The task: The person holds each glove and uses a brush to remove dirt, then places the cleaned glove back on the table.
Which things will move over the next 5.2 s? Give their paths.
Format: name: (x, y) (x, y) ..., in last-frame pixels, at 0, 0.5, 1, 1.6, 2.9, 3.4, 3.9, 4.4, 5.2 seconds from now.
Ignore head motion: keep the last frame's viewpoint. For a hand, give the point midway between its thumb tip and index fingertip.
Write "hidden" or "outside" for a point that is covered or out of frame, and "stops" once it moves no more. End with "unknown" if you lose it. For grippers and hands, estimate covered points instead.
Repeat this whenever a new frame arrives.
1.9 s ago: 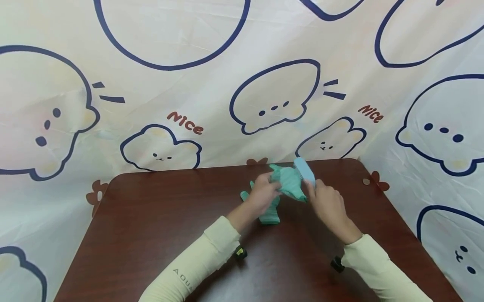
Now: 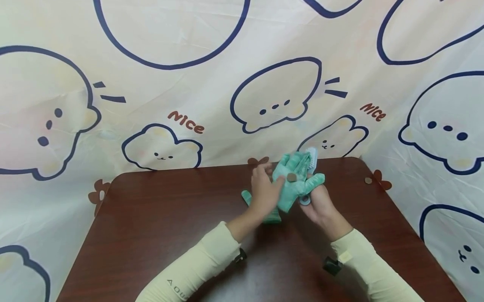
mint green knit glove: (293, 179) (293, 190) (289, 184) (291, 181) (296, 182) (289, 180) (295, 181) (285, 176) (288, 179)
light blue cleaning brush: (311, 168) (312, 166) (327, 168) (304, 185) (315, 179) (307, 183) (318, 178) (298, 182) (308, 172)
left hand: (273, 169) (286, 180) (278, 172) (280, 165) (284, 171) (281, 175) (282, 179) (282, 175) (280, 175)
right hand: (294, 170) (299, 172) (317, 180) (301, 196) (311, 190) (305, 194) (316, 187) (299, 193) (305, 184)

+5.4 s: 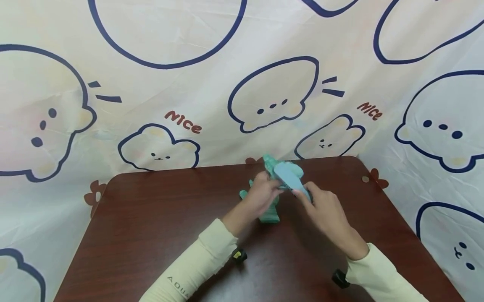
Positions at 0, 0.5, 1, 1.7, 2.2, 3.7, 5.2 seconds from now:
mint green knit glove: (278, 174) (290, 180) (277, 173) (290, 180) (275, 175) (289, 180) (280, 171)
light blue cleaning brush: (293, 180) (305, 173) (294, 180) (309, 170) (292, 180) (305, 174) (293, 179)
right hand: (296, 191) (306, 183) (297, 191) (309, 181) (293, 191) (304, 186) (295, 190)

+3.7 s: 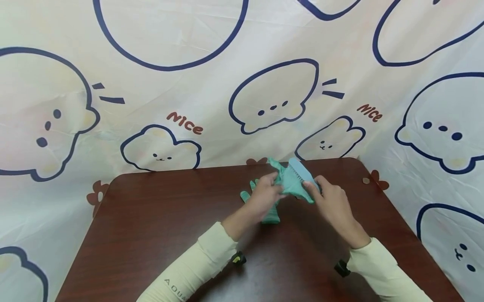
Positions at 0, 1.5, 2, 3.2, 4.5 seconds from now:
mint green knit glove: (290, 180) (280, 172) (287, 178) (286, 178) (271, 176)
light blue cleaning brush: (305, 174) (293, 180) (308, 169) (303, 170) (290, 180)
right hand: (304, 186) (295, 191) (307, 180) (302, 183) (291, 192)

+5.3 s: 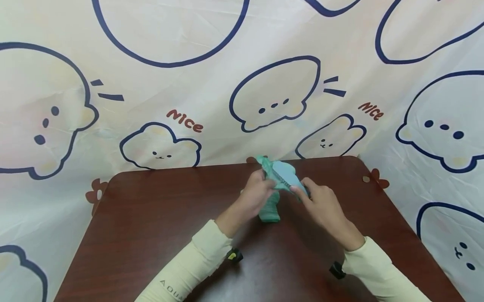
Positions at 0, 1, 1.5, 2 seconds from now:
mint green knit glove: (272, 174) (227, 198) (209, 203) (216, 204)
light blue cleaning brush: (290, 178) (327, 175) (323, 182) (317, 183)
left hand: (271, 174) (215, 199) (198, 200) (201, 194)
right hand: (292, 189) (325, 185) (322, 193) (317, 191)

